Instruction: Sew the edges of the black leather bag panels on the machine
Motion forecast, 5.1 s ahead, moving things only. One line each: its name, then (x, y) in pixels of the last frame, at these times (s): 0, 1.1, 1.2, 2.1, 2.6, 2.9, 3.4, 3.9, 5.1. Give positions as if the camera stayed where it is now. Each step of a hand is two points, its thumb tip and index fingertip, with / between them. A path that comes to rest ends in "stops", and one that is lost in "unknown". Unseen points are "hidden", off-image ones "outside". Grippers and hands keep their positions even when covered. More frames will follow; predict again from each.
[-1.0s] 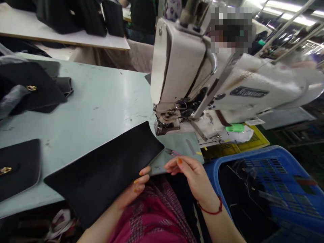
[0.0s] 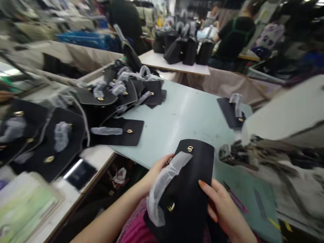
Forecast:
black leather bag panel with wrapped handle: (185, 189) (221, 123) (221, 123) (221, 123) (221, 123) (221, 123) (221, 123) hidden hidden
black leather bag panel with wrapped handle: hidden (153, 147) (167, 158) (170, 177) (194, 179) (193, 154) (202, 153) (217, 133) (218, 136)
left hand: (176, 168)/(176, 158) (131, 168)/(133, 159) (143, 175)/(145, 167) (147, 190)/(143, 177) (186, 191)/(188, 189) (197, 176)/(194, 169) (202, 170)/(197, 164) (215, 148)/(210, 146) (218, 149)/(215, 147)
right hand: (200, 180)/(192, 181) (198, 176)/(172, 172) (202, 181)/(184, 169) (180, 197)/(177, 187) (208, 198)/(198, 183) (231, 196)/(212, 195) (219, 192)/(211, 202) (229, 164)/(219, 172) (230, 158)/(217, 163)

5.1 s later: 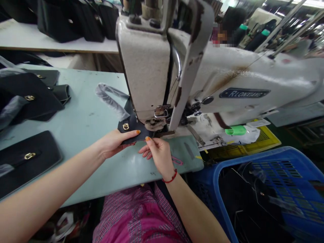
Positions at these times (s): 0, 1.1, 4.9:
black leather bag panel with wrapped handle: (133, 120) (126, 114) (108, 152)
left hand: (139, 132)/(139, 131) (138, 130)/(137, 129) (129, 191)/(126, 175)
right hand: (147, 136)/(143, 146) (145, 133)/(138, 146) (153, 146)/(149, 148)

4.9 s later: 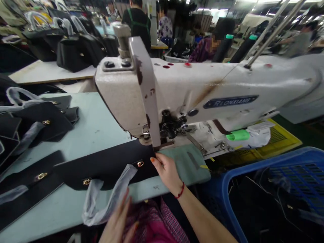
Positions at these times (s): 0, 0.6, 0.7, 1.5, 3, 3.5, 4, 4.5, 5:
black leather bag panel with wrapped handle: (109, 167) (103, 175) (106, 176) (112, 163) (107, 167) (100, 167) (102, 165) (112, 159) (123, 152)
left hand: (132, 208)/(128, 190) (126, 174)/(135, 164) (126, 173)/(135, 164) (128, 161)/(132, 155) (127, 157)/(130, 151) (128, 160)/(133, 153) (129, 156)/(131, 155) (128, 146)/(129, 144) unknown
right hand: (153, 158)/(150, 160) (150, 158)/(156, 169) (150, 158)/(157, 169) (152, 162)/(153, 171) (151, 168)/(151, 178) (153, 168)/(154, 182) (152, 165)/(154, 178) (150, 153)/(153, 166) (148, 147)/(151, 161)

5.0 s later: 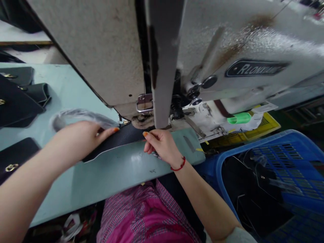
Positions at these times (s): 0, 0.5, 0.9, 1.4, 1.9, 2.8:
black leather bag panel with wrapped handle: (112, 138) (107, 143) (106, 142) (107, 145) (106, 142) (104, 148)
right hand: (143, 132)/(147, 147) (143, 133)/(146, 145) (145, 132)/(145, 145) (148, 143)/(147, 146) (147, 164)/(144, 167) (149, 165)/(146, 168)

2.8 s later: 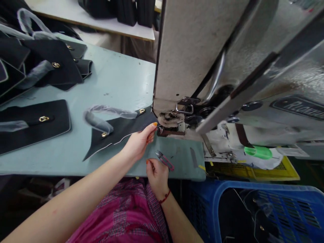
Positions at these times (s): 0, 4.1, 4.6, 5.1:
black leather bag panel with wrapped handle: (120, 131) (143, 162) (143, 150) (144, 138)
right hand: (149, 163)/(145, 164) (158, 144)/(154, 155) (158, 133)/(155, 144) (162, 130)/(159, 143)

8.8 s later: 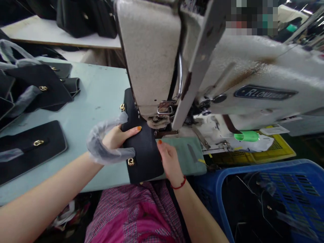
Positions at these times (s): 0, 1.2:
right hand: (157, 143)/(155, 156) (149, 141)/(154, 154)

